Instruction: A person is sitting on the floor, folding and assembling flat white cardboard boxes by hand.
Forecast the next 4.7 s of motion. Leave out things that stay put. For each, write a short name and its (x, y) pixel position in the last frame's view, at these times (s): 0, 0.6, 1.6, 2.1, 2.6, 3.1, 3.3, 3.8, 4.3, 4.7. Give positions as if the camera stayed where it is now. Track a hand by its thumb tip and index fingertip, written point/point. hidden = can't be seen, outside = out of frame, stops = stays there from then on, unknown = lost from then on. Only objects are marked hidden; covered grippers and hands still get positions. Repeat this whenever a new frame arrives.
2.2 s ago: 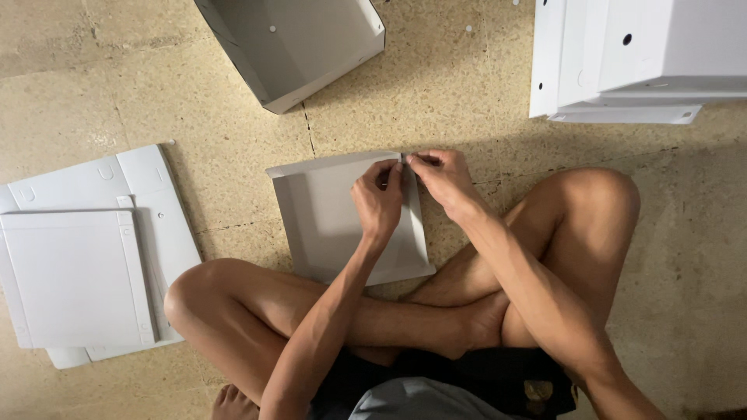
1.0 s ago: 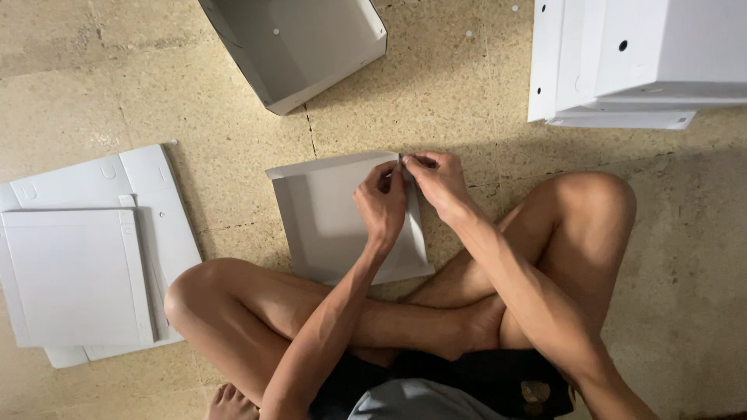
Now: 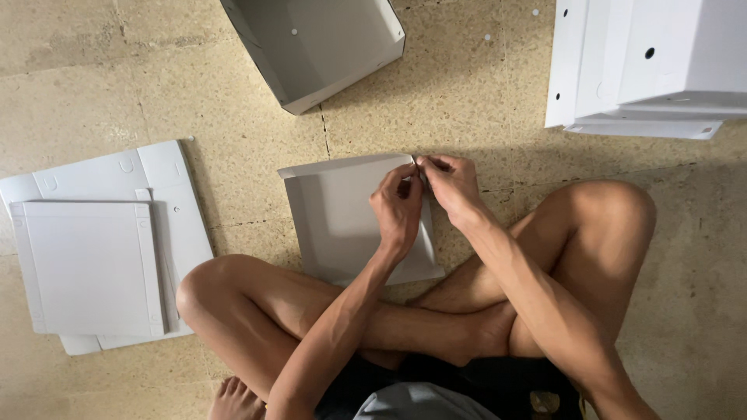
left hand: (414, 176)/(418, 168) (410, 177)/(415, 171) (402, 168)/(408, 164) (404, 167)/(409, 164) (410, 171)/(414, 165) (406, 166)/(410, 161) (406, 169)/(411, 161) (399, 170)/(403, 161) (404, 158)/(405, 152) (405, 161)/(404, 156)

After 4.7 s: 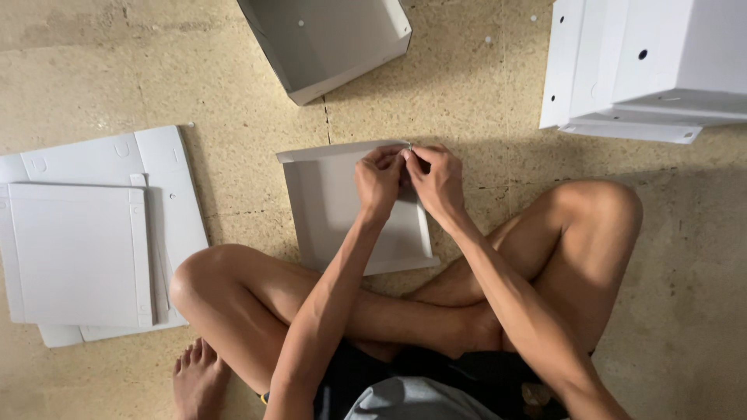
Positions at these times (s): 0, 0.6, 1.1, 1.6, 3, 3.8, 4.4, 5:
shallow white cardboard box lid: (357, 210) (359, 213) (367, 216) (374, 202) (376, 203) (382, 204) stops
left hand: (406, 155)/(405, 150) (401, 151)/(398, 156) (350, 160)/(348, 166) (316, 167)/(316, 164) (345, 135)/(344, 131) (347, 136)/(345, 135) (350, 129)/(350, 132) (347, 129)/(349, 132)
right hand: (405, 153)/(406, 150) (405, 149)/(404, 150) (410, 148)/(407, 158) (429, 141)/(428, 146) (355, 118)/(350, 118) (364, 118)/(357, 117) (357, 118)/(355, 118) (358, 121)/(354, 117)

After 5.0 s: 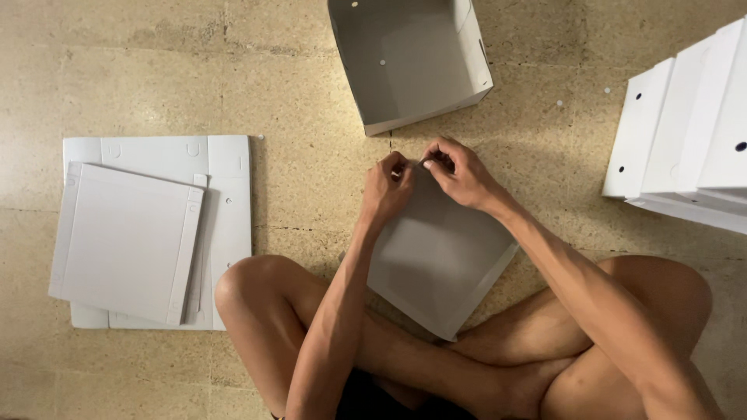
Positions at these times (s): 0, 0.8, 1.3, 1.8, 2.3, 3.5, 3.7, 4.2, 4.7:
shallow white cardboard box lid: (434, 249) (433, 256) (392, 206) (402, 223) (395, 191) (387, 183) (384, 182) (376, 187) (371, 189)
deep open white cardboard box: (409, 56) (409, 56) (434, 42) (443, 44) stops
left hand: (412, 167)/(412, 170) (409, 165)/(414, 168) (463, 211)/(453, 209) (475, 276)/(464, 261) (455, 236)/(459, 231) (442, 237)/(440, 241) (443, 237)/(437, 243) (438, 234)/(437, 240) (437, 233)/(437, 238)
right hand: (427, 162)/(423, 158) (436, 174)/(435, 179) (470, 213)/(482, 222) (469, 284)/(471, 279) (459, 237)/(457, 234) (458, 236)/(451, 245) (454, 234)/(447, 244) (444, 234)/(441, 238) (445, 236)/(442, 239)

